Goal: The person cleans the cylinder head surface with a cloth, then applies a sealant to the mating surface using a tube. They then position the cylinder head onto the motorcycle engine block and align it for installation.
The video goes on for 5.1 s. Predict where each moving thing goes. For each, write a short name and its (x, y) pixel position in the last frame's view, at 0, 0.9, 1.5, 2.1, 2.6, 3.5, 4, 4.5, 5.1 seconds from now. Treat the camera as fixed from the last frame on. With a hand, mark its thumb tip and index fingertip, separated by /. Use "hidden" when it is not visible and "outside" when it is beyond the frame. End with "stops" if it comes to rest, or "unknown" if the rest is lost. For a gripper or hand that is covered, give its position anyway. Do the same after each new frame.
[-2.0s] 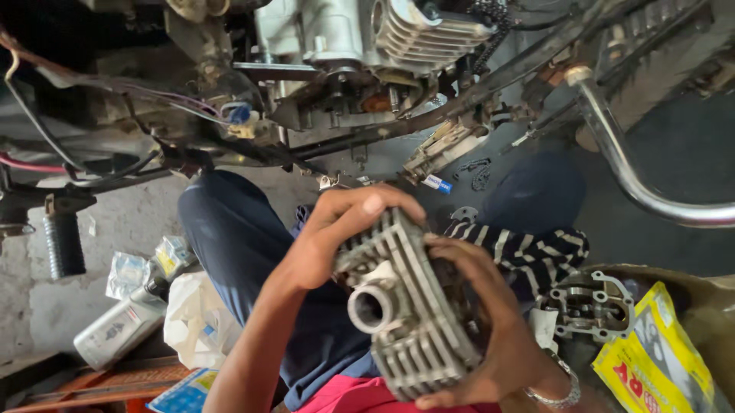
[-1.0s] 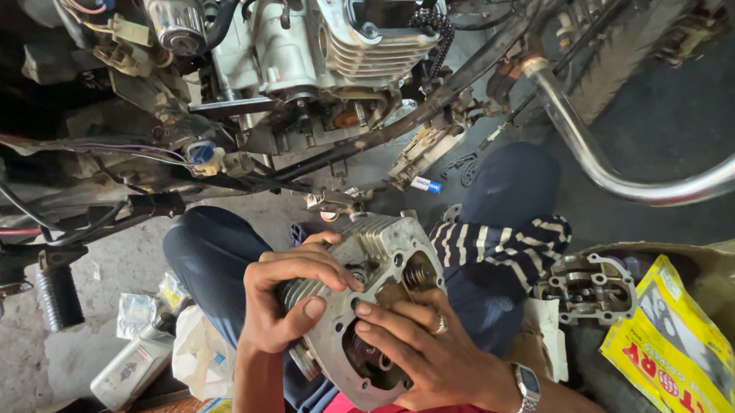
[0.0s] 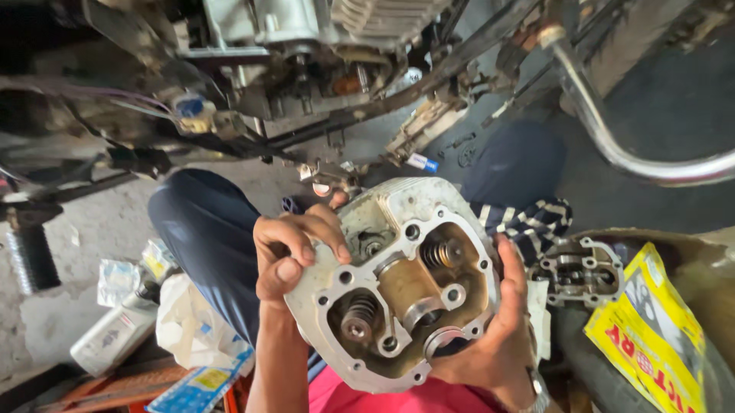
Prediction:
finned aluminium cylinder head: (393, 287) (398, 285) (397, 279) (406, 267) (530, 242) (681, 212) (672, 207) (668, 213) (549, 195)
left hand: (296, 271)/(309, 261) (305, 250)/(324, 247) (321, 226)/(335, 223) (332, 216)/(346, 213) (344, 118)/(361, 117) (225, 226)/(211, 203) (217, 224)/(198, 203) (210, 239)/(201, 216) (237, 253)/(188, 241)
right hand: (411, 338)/(510, 285) (421, 357)/(419, 296) (400, 369)/(421, 314) (386, 358)/(437, 306) (626, 281)/(620, 249) outside/(721, 237) outside outside (714, 256)/(621, 192)

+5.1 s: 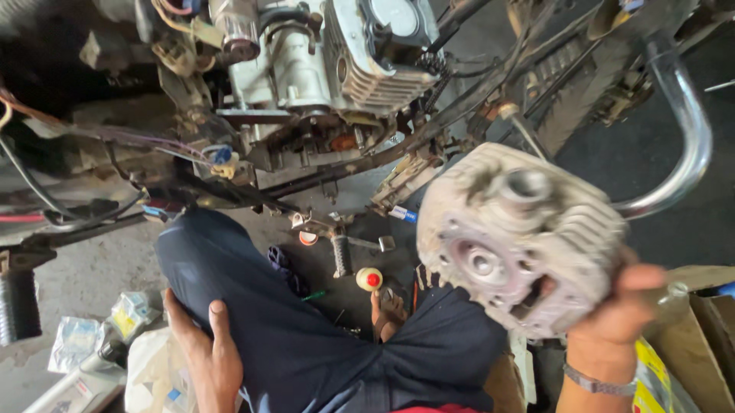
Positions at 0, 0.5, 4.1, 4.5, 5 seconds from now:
finned aluminium cylinder head: (519, 239) (440, 271) hidden hidden hidden
left hand: (219, 304)/(166, 293) (250, 232)/(251, 215) unknown
right hand: (658, 284)/(577, 235) (519, 283)/(475, 255) unknown

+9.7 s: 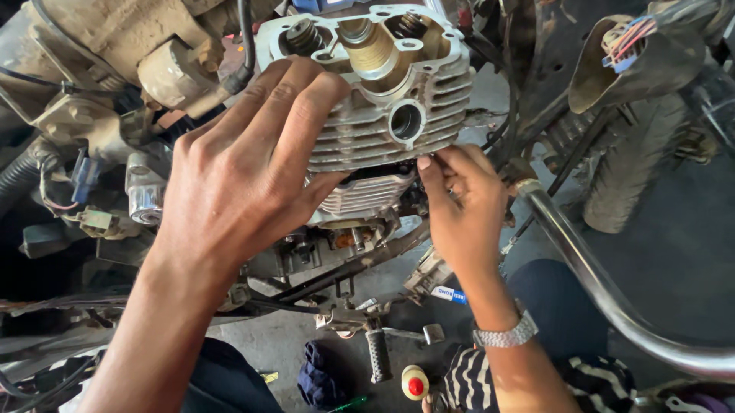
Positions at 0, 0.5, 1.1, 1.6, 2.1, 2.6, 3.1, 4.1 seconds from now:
finned aluminium cylinder head: (373, 92) (367, 92) (368, 93) (366, 92) (360, 92) (352, 103) (341, 115) (324, 136)
black timing chain: (411, 168) (411, 172) (401, 173) (376, 174) hidden hidden hidden hidden
left hand: (342, 170)/(332, 84) (336, 174)/(326, 88) (328, 180)/(318, 85) (332, 173)/(315, 85) (318, 180)/(309, 90) (306, 184)/(299, 109) (296, 201)/(290, 127) (281, 218)/(271, 150)
right hand: (423, 161)/(425, 153) (428, 155)/(427, 151) (437, 182)/(428, 151) (418, 201)/(399, 164) (412, 204)/(397, 182) (423, 204)/(389, 179) (426, 223)/(395, 246) (366, 247)/(341, 236)

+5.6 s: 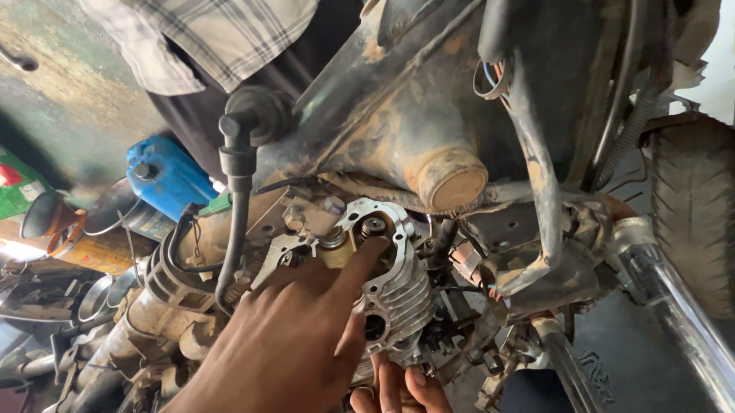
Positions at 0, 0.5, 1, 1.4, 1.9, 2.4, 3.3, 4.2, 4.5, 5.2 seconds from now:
finned aluminium cylinder head: (362, 281) (355, 283) (371, 271) (359, 265) (351, 260) (355, 251) (351, 252) (367, 262) (377, 289) (403, 279)
left hand: (348, 328)/(365, 248) (345, 316)/(325, 317) (370, 334)/(376, 220) (363, 325)/(390, 201) (379, 285)/(430, 174) (379, 313)/(424, 206) (396, 332)/(444, 225) (383, 323)/(443, 225) (360, 291)/(463, 240) (358, 313)/(436, 235)
right hand: (417, 370)/(394, 390) (416, 367)/outside (420, 369)/outside (428, 362)/outside (432, 358)/outside (440, 354)/(424, 401) (440, 357)/(438, 394) (443, 351)/(435, 391) (442, 350)/(433, 391) (436, 350)/(420, 382)

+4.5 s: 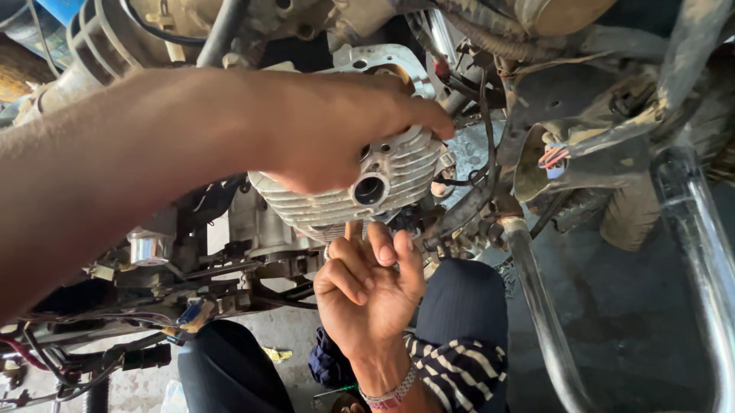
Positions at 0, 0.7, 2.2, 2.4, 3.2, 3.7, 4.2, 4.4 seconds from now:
finned aluminium cylinder head: (356, 161) (385, 157) hidden (387, 167) (373, 160) (370, 161) (400, 166) (398, 167)
left hand: (337, 159)/(458, 128) (329, 182)/(431, 116) unknown
right hand: (405, 231)/(388, 264) (401, 230)/(380, 254) (411, 226)/(366, 222) (415, 230)/(372, 242) (409, 235)/(377, 282) (413, 234)/(377, 276) (413, 231)/(379, 270) (413, 231)/(378, 270)

